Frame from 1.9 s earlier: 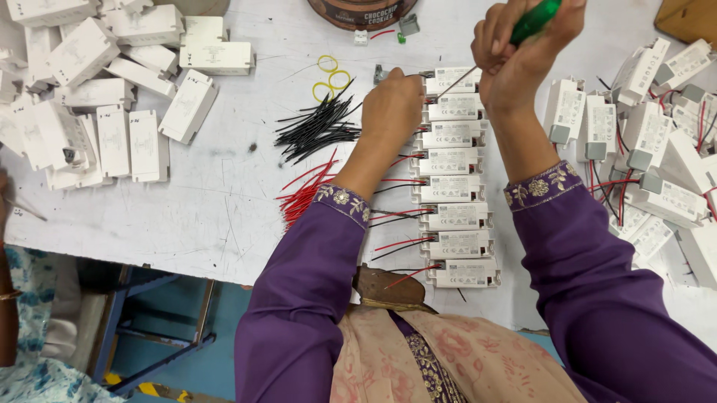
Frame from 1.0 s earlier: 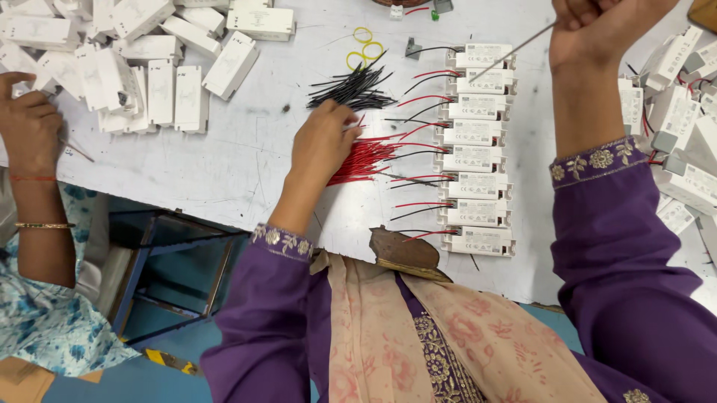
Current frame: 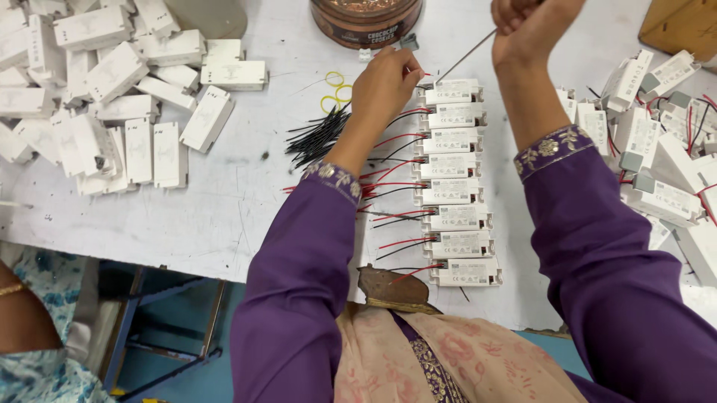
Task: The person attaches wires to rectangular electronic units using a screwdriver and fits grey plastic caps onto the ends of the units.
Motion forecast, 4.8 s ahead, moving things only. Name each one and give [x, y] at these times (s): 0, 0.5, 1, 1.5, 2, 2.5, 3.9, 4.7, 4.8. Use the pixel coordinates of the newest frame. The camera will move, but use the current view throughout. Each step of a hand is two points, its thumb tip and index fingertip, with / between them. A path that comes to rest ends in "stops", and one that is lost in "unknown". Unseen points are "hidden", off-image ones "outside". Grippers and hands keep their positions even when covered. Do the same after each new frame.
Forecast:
green-handled screwdriver: [493, 32] [484, 36] [480, 41] [478, 40] [474, 42] [513, 12] [446, 229] stops
short red wire: [421, 74] [422, 86] [422, 89] [422, 90] [408, 89] [393, 88] stops
left hand: [419, 73]/[414, 75] [416, 85]/[412, 87] [418, 88]/[413, 86] [415, 88]/[411, 87] [417, 86]/[421, 88] [414, 87]/[401, 74] [128, 171]/[172, 196] outside outside
right hand: outside/[539, 11] outside/[519, 14] outside/[516, 16] outside/[512, 18] outside/[508, 27] outside [273, 302]/[241, 262] [298, 264]/[284, 251] [297, 256]/[276, 251]

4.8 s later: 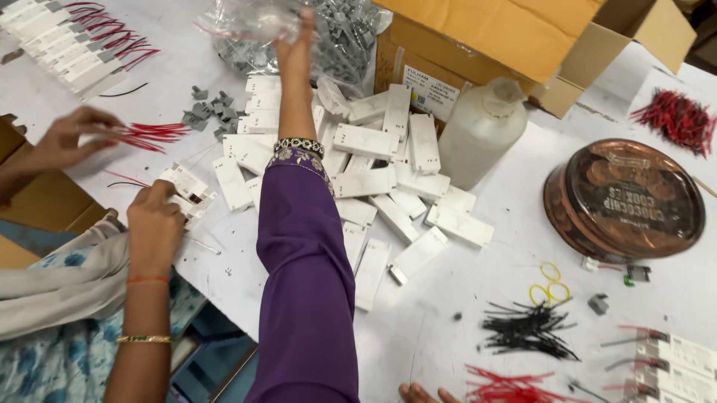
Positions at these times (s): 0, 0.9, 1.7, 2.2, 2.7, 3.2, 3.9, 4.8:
large handful of grey plastic caps: hidden hidden hidden hidden [341, 32] [282, 63] [446, 367] [516, 334]
left hand: [313, 19]/[310, 18] [189, 181]/[192, 179] [175, 183]/[178, 184] [173, 176]/[181, 177] [166, 184]/[174, 174] [278, 45]/[277, 34] [404, 249]/[421, 225] [475, 232]/[479, 229]
right hand: [402, 383]/[396, 375] [438, 336]/[406, 343] [440, 333]/[411, 336] [438, 333]/[411, 335] [436, 328]/[412, 330] [410, 367]/[399, 355] outside outside

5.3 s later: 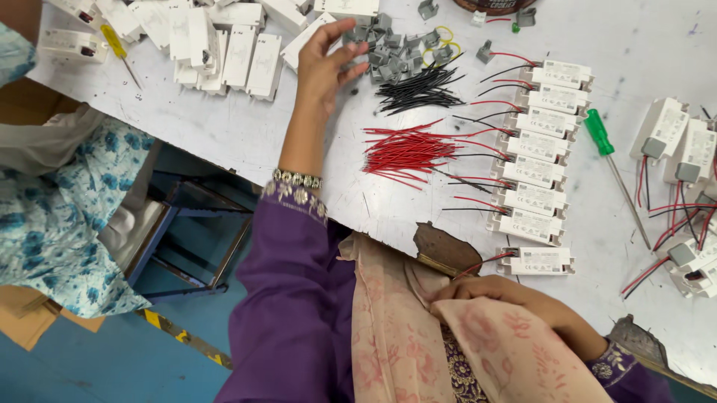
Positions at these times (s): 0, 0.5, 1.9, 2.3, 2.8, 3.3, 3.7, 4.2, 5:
white rectangular unit with wires: [538, 261] [538, 261] [497, 198] [489, 204] [494, 207] [515, 207] [512, 213] [518, 220] [542, 234]
grey plastic cap: hidden [405, 132] [511, 202] [479, 213] [476, 214] [483, 217] [478, 222] [479, 218] [505, 242]
left hand: [356, 48]/[355, 24] [397, 142]/[401, 134] [460, 214]/[464, 199] [453, 212]/[454, 207] [456, 215]/[456, 210] [463, 219]/[462, 213] [463, 221]/[463, 214] [464, 216]/[463, 210] [497, 247]/[497, 221]
right hand: [472, 322]/[456, 317] [551, 235]/[542, 224] [512, 211]/[521, 192] [480, 224]/[475, 201] [475, 223]/[471, 204] [481, 226]/[477, 205] [478, 229]/[475, 214] [475, 229]/[476, 210] [501, 248]/[511, 223]

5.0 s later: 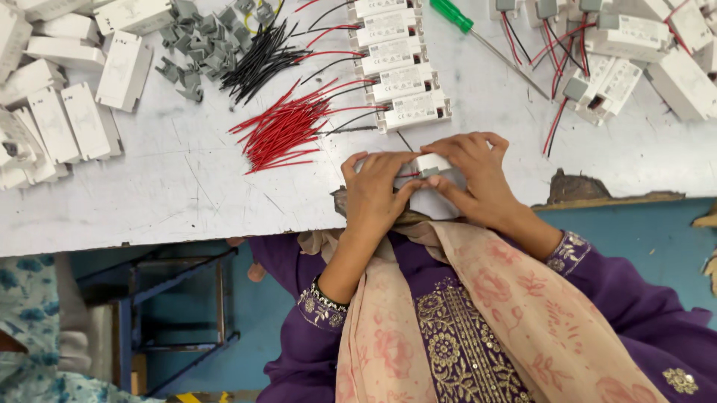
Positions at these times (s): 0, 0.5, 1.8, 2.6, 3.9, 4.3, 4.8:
small handful of grey plastic caps: hidden hidden hidden [183, 37] [379, 201] [343, 196] [343, 105]
white rectangular unit with wires: [446, 163] [441, 155] [644, 2] hidden hidden hidden hidden
white rectangular unit with wires: [416, 110] [416, 110] [416, 110] [416, 110] [425, 144] [411, 134] [411, 134]
grey plastic cap: hidden hidden hidden hidden [447, 122] [477, 99] [454, 119]
left hand: [426, 182]/[413, 154] [420, 188]/[415, 162] [248, 45]/[236, 26] [154, 9]/[164, 6] [367, 163]/[396, 157] [336, 151]/[344, 153] [359, 101]/[352, 100]
right hand: [428, 182]/[426, 150] [414, 186]/[423, 162] unknown

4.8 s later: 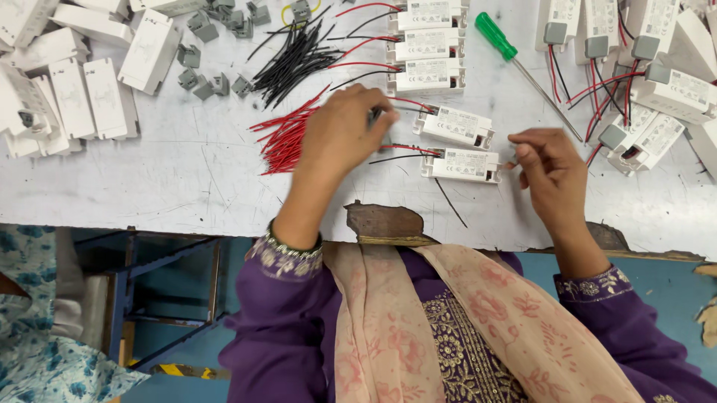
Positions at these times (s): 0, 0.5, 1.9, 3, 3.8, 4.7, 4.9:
small handful of grey plastic caps: [374, 115] [342, 147] stops
white rectangular unit with wires: [463, 166] [463, 166] [462, 184] [460, 188] [455, 175] [602, 65] [638, 39]
grey plastic cap: [489, 145] [460, 166] [453, 191] [449, 192] [447, 191] [590, 84] [630, 55]
left hand: [392, 114]/[384, 111] [443, 180]/[445, 159] [426, 200]/[429, 197] [449, 203]/[433, 167] [438, 197]/[435, 176] [329, 155]/[327, 139] [333, 165]/[323, 147]
right hand: [526, 144]/[516, 139] [476, 173]/[463, 153] [455, 208]/[445, 185] [447, 200]/[448, 167] [432, 188]/[450, 175] unknown

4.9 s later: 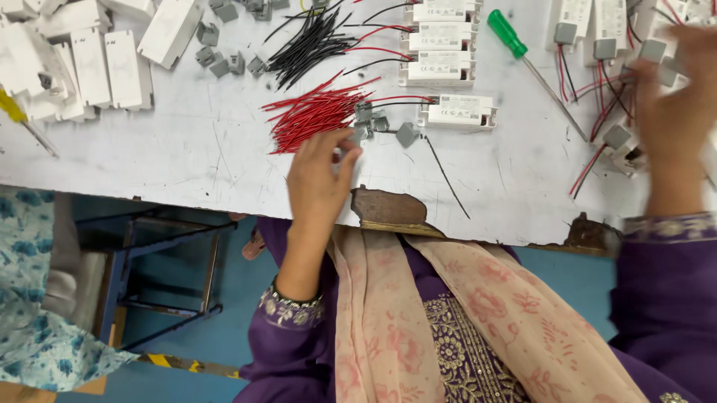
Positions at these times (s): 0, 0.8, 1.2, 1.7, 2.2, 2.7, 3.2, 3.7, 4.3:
white rectangular unit with wires: [457, 112] [491, 160] [500, 159] [492, 166] [487, 169] [486, 169] [485, 170] [473, 170] [484, 188]
grey plastic cap: [352, 138] [434, 164] [470, 198] [478, 155] [465, 166] [461, 167] [468, 165] [456, 179] [466, 197]
left hand: [358, 150]/[349, 133] [431, 167]/[438, 154] [454, 182]/[474, 199] [457, 160]/[455, 153] [448, 170]/[442, 167] [447, 170]/[443, 167] [450, 165]/[447, 159] [454, 181]/[446, 152] [456, 197]/[459, 173]
right hand: [597, 83]/[615, 60] [482, 183]/[496, 147] [472, 214]/[469, 181] [486, 159]/[478, 137] [469, 174]/[461, 157] [469, 180]/[463, 164] [469, 168]/[462, 149] [444, 183]/[450, 153] [452, 190]/[462, 173]

